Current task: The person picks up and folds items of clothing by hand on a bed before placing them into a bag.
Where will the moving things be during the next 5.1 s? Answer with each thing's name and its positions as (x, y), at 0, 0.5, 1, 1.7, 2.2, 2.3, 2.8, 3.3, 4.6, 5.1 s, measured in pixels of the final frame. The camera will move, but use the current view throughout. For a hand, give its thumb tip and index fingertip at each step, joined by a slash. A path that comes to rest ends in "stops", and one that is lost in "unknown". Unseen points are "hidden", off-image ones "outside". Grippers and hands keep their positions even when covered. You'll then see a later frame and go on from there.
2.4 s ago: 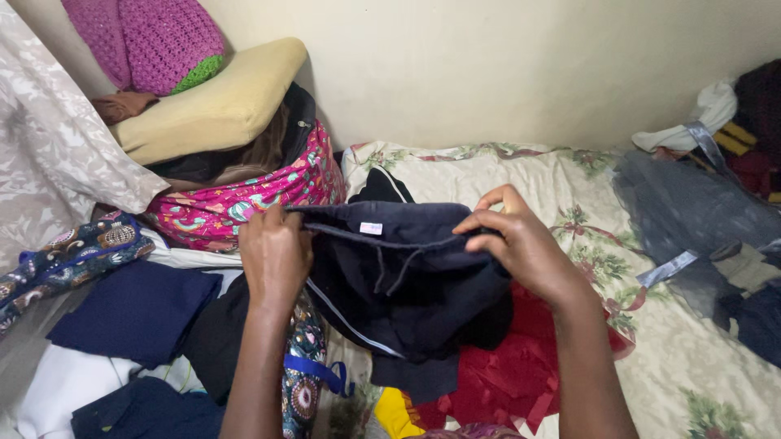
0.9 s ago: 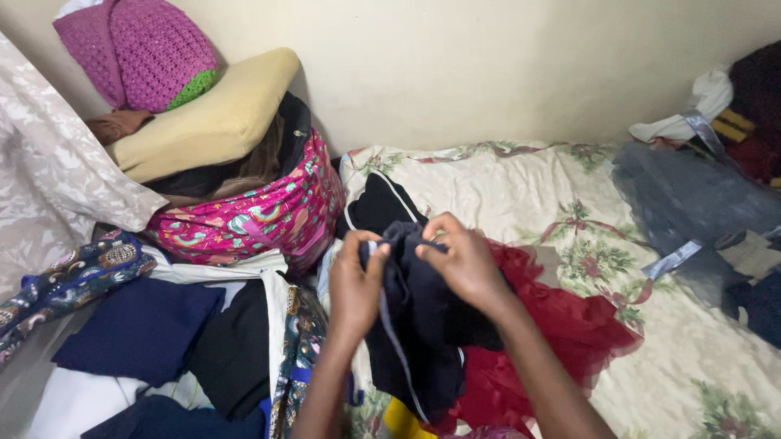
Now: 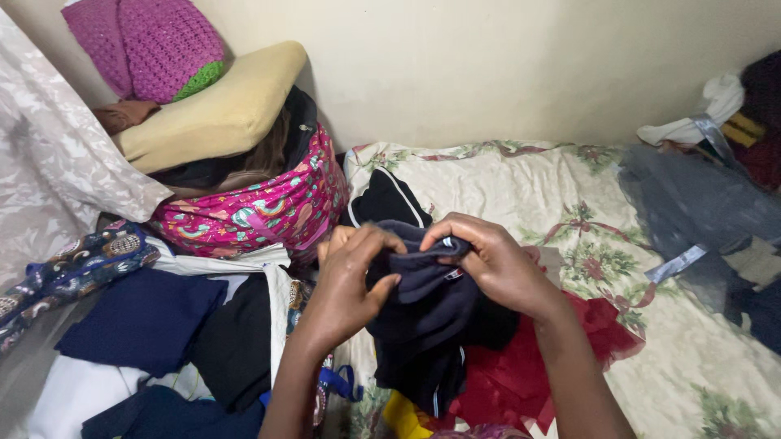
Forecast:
navy shorts with light side stripe: (421, 305) (426, 301) (424, 292) (412, 263) (448, 283) (444, 274) (438, 262) (438, 268) (402, 259) (406, 270)
left hand: (400, 278)/(397, 250) (404, 295)/(392, 253) (404, 262)/(366, 192) (382, 161)/(387, 152) (356, 255)/(371, 261) (370, 256)/(376, 256) (382, 258)/(376, 228) (362, 266)/(381, 235) (291, 202)/(309, 227) (308, 200)/(322, 225)
right hand: (458, 264)/(430, 251) (487, 261)/(449, 246) (467, 231)/(473, 190) (424, 312)/(411, 294) (469, 273)/(456, 262) (471, 263)/(459, 251) (475, 235)/(461, 227) (472, 240)/(456, 237) (493, 200)/(471, 203) (475, 225)/(457, 221)

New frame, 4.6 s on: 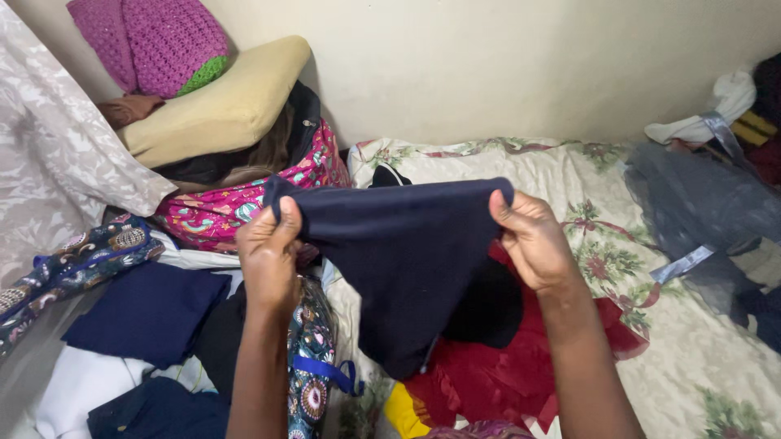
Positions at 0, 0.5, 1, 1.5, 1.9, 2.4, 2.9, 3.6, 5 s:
navy shorts with light side stripe: (403, 256) (407, 267) (401, 273) (421, 267) (418, 273) (423, 267) (418, 291) (413, 279) (409, 274)
left hand: (292, 199)/(311, 224) (310, 196)/(324, 222) (305, 202)/(324, 214) (364, 266)/(357, 229) (364, 253)/(354, 222) (385, 281)/(373, 250) (386, 260)/(393, 249) (387, 267)/(378, 232) (344, 249)/(356, 228)
right hand: (494, 198)/(472, 200) (477, 222)/(458, 219) (470, 246)/(458, 232) (475, 238)/(454, 227) (471, 233)/(453, 227) (475, 230)/(457, 219) (471, 237)/(454, 231) (453, 275)/(436, 256) (454, 247)/(441, 232)

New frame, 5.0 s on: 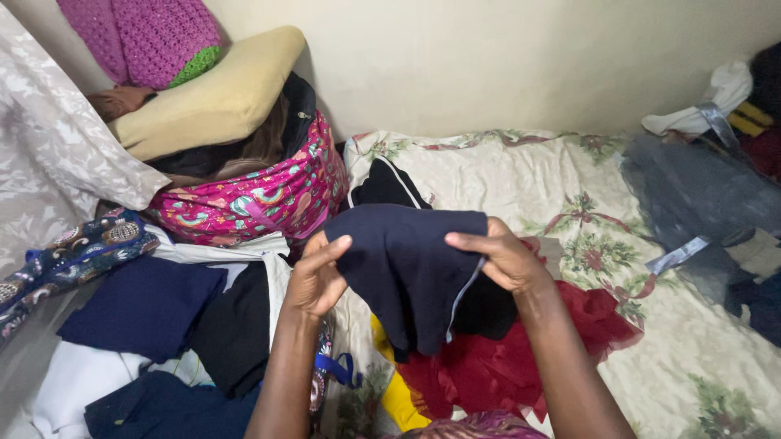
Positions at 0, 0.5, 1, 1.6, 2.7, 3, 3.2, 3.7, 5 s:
navy shorts with light side stripe: (409, 266) (408, 249) (403, 255) (402, 249) (401, 233) (408, 232) (417, 267) (402, 275) (366, 284)
left hand: (342, 239)/(355, 218) (377, 253)/(367, 216) (358, 226)/(370, 222) (373, 256)/(367, 227) (349, 200)/(369, 197) (348, 196)/(371, 195) (328, 221)/(369, 237) (320, 290)/(332, 284) (340, 268)/(352, 265)
right hand: (454, 238)/(441, 223) (459, 231)/(443, 210) (468, 214)/(449, 215) (453, 239)/(445, 216) (495, 225)/(488, 213) (414, 301)/(383, 310) (417, 271)/(367, 284) (437, 247)/(410, 250) (386, 348)/(376, 338)

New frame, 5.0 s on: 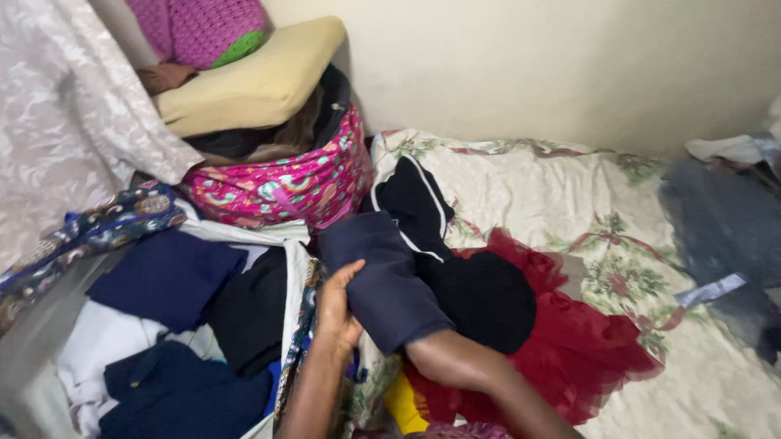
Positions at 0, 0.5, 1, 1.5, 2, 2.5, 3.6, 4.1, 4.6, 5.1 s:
navy shorts with light side stripe: (384, 280) (424, 287) (392, 280) (319, 244) (210, 304) (256, 336) (267, 357) (275, 377) (278, 366) (250, 371)
left hand: (361, 262)/(372, 260) (408, 258)/(426, 259) (342, 253)/(360, 250) (200, 325)/(272, 297) (137, 371)/(154, 351) (212, 382)/(183, 386) (285, 404)/(290, 354) (275, 423)/(323, 353) (281, 419)/(325, 347) (313, 329)/(314, 326)
right hand: (399, 347)/(389, 335) (425, 266)/(402, 262) (451, 256)/(404, 253) (341, 224)/(310, 235) (239, 290)/(222, 295) (287, 330)/(291, 331) (320, 425)/(324, 423) (311, 408)/(312, 407) (302, 396)/(300, 394) (397, 340)/(386, 329)

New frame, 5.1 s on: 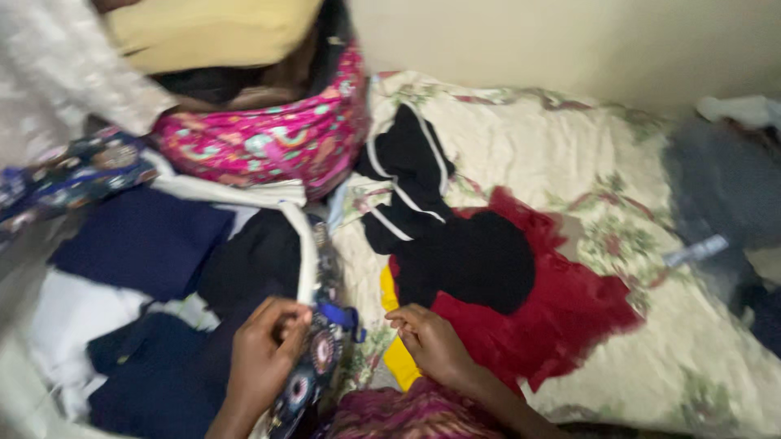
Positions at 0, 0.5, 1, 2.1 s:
left hand: (310, 322)/(310, 319) (434, 314)/(438, 324) (484, 307)/(485, 306) (449, 293)/(452, 285)
right hand: (401, 329)/(389, 317) (469, 335)/(461, 321) (501, 310)/(496, 300) (523, 219)/(521, 217)

